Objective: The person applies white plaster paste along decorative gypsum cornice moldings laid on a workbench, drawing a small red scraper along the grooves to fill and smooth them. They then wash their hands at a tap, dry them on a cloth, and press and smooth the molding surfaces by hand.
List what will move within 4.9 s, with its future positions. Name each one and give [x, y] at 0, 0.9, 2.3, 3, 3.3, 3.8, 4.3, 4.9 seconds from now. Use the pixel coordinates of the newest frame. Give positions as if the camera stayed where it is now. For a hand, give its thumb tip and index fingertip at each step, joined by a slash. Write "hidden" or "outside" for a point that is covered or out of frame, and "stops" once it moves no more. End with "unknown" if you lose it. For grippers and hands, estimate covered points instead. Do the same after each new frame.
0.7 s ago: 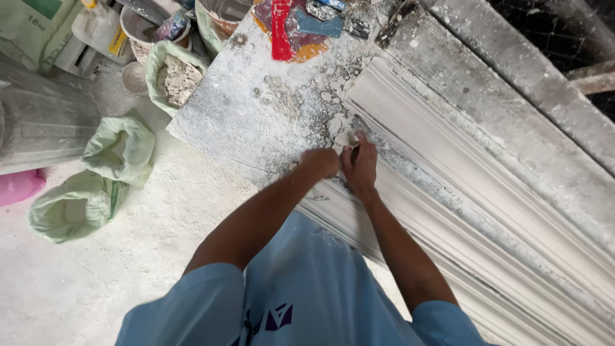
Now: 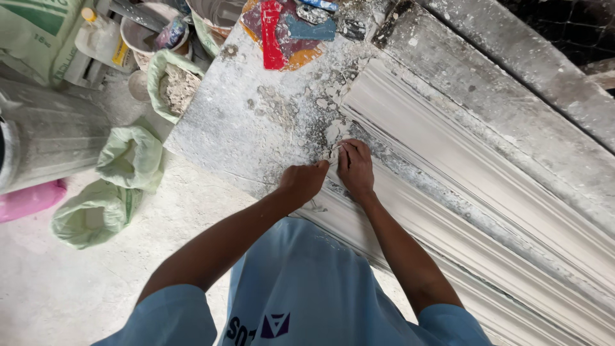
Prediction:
small metal scraper with purple and yellow handle: [325, 161] [322, 157] [350, 158] [390, 188] [367, 173] [387, 178] [356, 151] [366, 169]
left hand: [317, 175]/[316, 169] [313, 168]/[312, 160] [341, 148]/[341, 151] [366, 185]/[368, 176] [343, 174]/[348, 162] [367, 177]/[371, 168] [341, 156]/[340, 148] [357, 166]/[351, 160]
right hand: [343, 149]/[340, 145] [345, 150]/[345, 148] [358, 192]/[370, 159] [397, 198]/[390, 180] [375, 184]/[367, 166] [395, 192]/[389, 173] [370, 163]/[362, 147] [362, 183]/[370, 167]

